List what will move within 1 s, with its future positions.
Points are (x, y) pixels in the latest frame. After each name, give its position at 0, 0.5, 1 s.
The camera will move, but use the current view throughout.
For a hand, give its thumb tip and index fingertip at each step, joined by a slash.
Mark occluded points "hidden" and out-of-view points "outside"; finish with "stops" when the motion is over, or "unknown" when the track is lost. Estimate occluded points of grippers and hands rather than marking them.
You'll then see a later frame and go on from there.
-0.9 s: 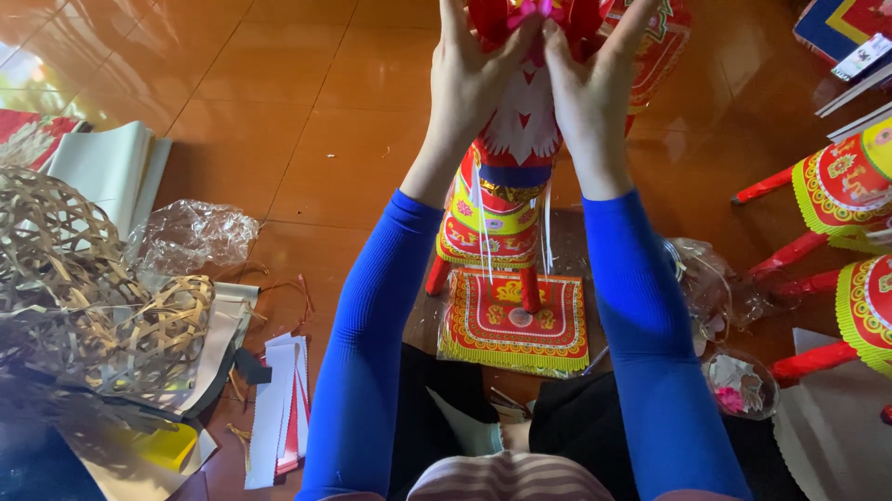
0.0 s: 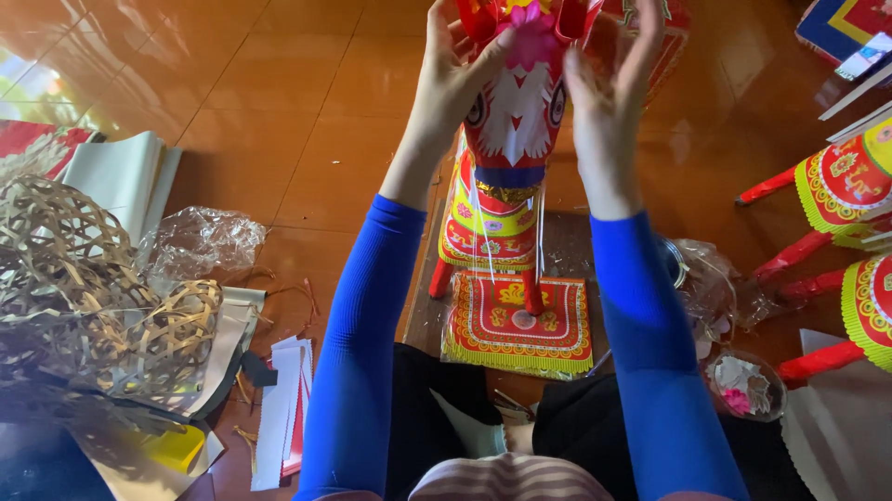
left hand: (508, 37)/(480, 4) (473, 70)/(447, 12) (481, 130)/(448, 63)
right hand: (570, 52)/outside (576, 132)/(571, 83) (535, 153)/(540, 86)

